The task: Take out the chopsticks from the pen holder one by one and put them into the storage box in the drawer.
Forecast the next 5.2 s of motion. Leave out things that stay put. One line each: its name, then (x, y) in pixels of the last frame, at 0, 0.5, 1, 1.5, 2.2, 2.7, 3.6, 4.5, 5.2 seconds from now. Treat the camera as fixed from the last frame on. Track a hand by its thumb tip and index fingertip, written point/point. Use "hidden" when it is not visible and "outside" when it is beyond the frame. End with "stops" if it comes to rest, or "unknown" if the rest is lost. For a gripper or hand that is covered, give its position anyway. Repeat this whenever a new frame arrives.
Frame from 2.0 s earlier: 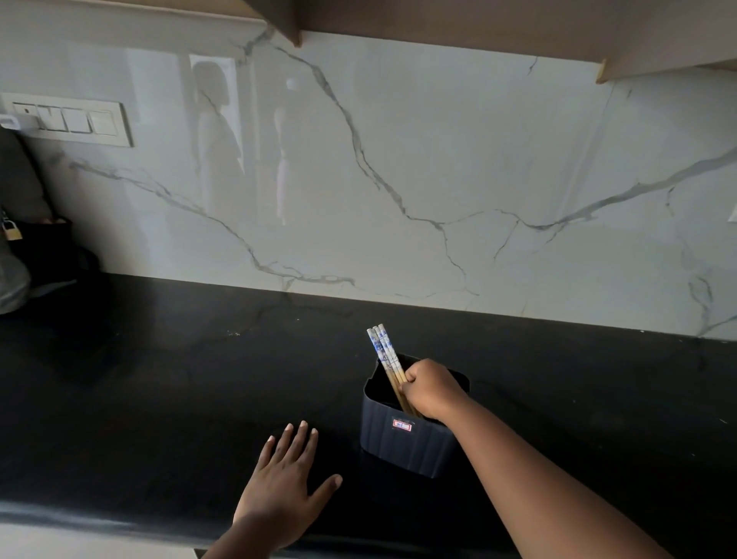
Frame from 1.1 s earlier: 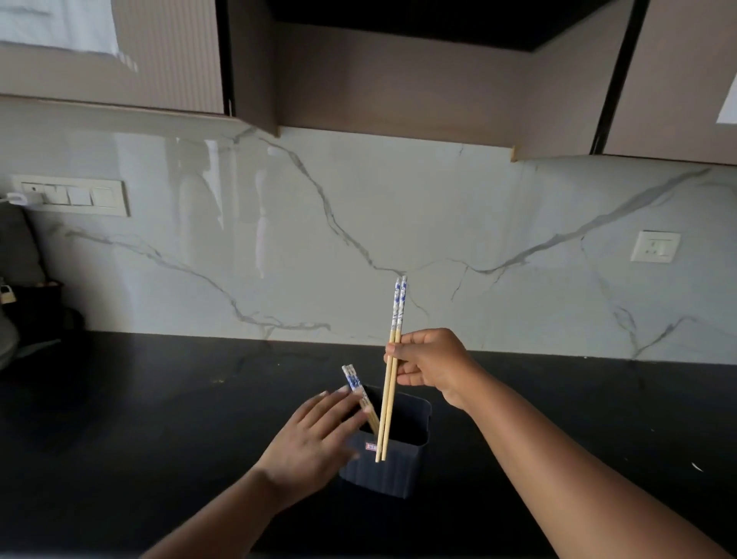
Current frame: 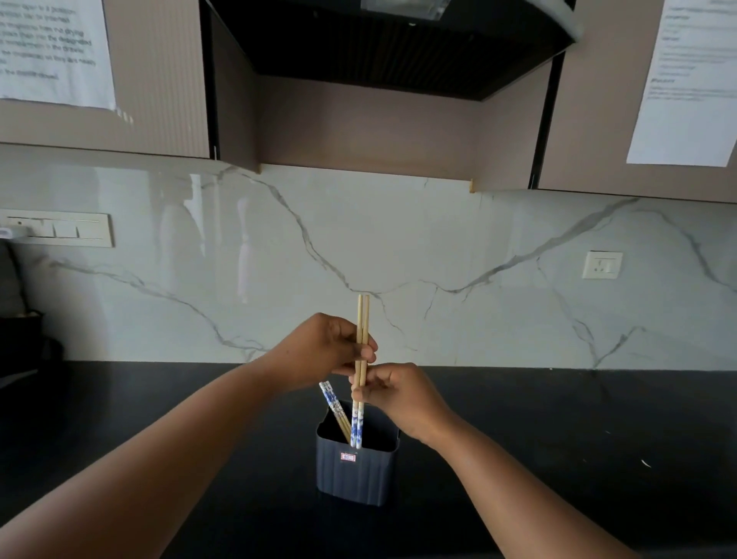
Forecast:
pair of wooden chopsticks with blue-white ends: (360, 371) (359, 438) outside outside outside outside hidden hidden hidden
pair of wooden chopsticks with blue-white ends: (343, 422) (343, 422) (343, 422) (343, 422) (343, 422) (343, 422) (343, 421) (357, 403) (333, 363)
left hand: (369, 353)/(374, 351) (341, 385)/(333, 367) (293, 514)/(272, 479) (296, 512)/(273, 474) (297, 512)/(274, 474) (297, 512)/(274, 474) (297, 514)/(276, 471) (296, 512)/(274, 471) (338, 379)/(351, 378)
right hand: (352, 393)/(347, 382) (353, 454)/(352, 451) outside outside outside outside (351, 429)/(360, 430) (353, 409)/(355, 414) (329, 344)/(329, 349)

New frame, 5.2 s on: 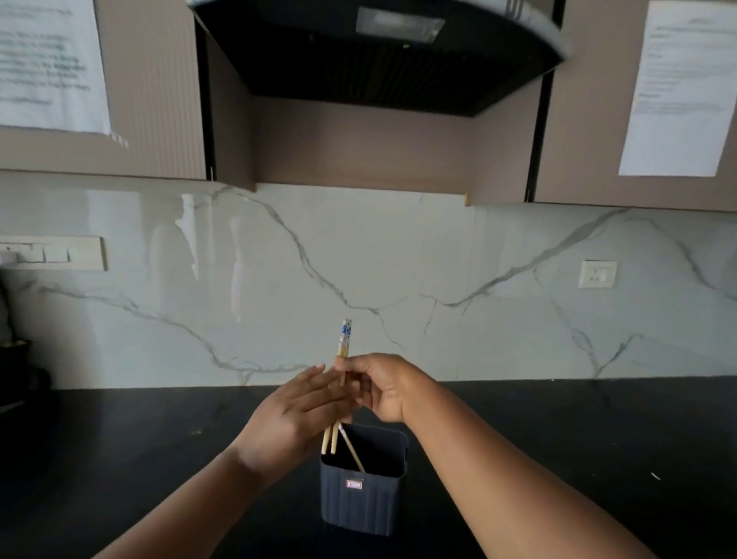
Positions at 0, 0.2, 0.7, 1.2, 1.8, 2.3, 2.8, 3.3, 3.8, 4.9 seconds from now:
pair of wooden chopsticks with blue-white ends: (339, 387) (339, 390) (337, 422) (359, 553) outside outside hidden hidden hidden hidden
single wooden chopstick with blue-white end: (354, 453) (354, 453) (354, 453) (354, 453) (354, 453) (354, 453) (354, 453) (349, 444) (363, 371) (344, 443)
left hand: (346, 405)/(357, 402) (331, 394)/(365, 383) (345, 371)/(346, 375) (311, 437)/(292, 460) (295, 555)/(273, 517) (297, 554)/(275, 514) outside/(284, 512) outside/(285, 508) (312, 516)/(289, 453) (328, 387)/(334, 404)
right hand: (333, 367)/(334, 373) (343, 361)/(343, 379) (322, 417)/(323, 406) (342, 558)/(346, 542) outside outside (329, 455)/(326, 464) (353, 453)/(358, 451) (359, 360)/(364, 358) (339, 448)/(337, 442)

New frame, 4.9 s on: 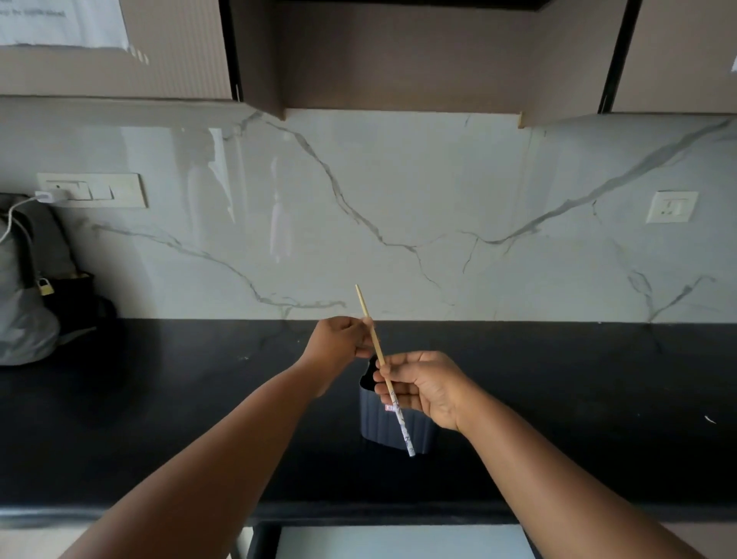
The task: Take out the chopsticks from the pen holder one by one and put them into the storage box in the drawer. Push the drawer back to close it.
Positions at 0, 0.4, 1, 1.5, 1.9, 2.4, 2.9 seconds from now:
single wooden chopstick with blue-white end: (385, 370) (388, 516) outside hidden hidden hidden hidden
drawer with ribbed front and black handle: (401, 544) (401, 544) (401, 544) (401, 544) outside outside outside
left hand: (368, 318)/(374, 334) (339, 424)/(321, 426) (331, 461)/(312, 429) (327, 557)/(302, 489) outside outside outside
right hand: (380, 375)/(377, 369) (391, 530)/(390, 524) outside outside outside outside outside

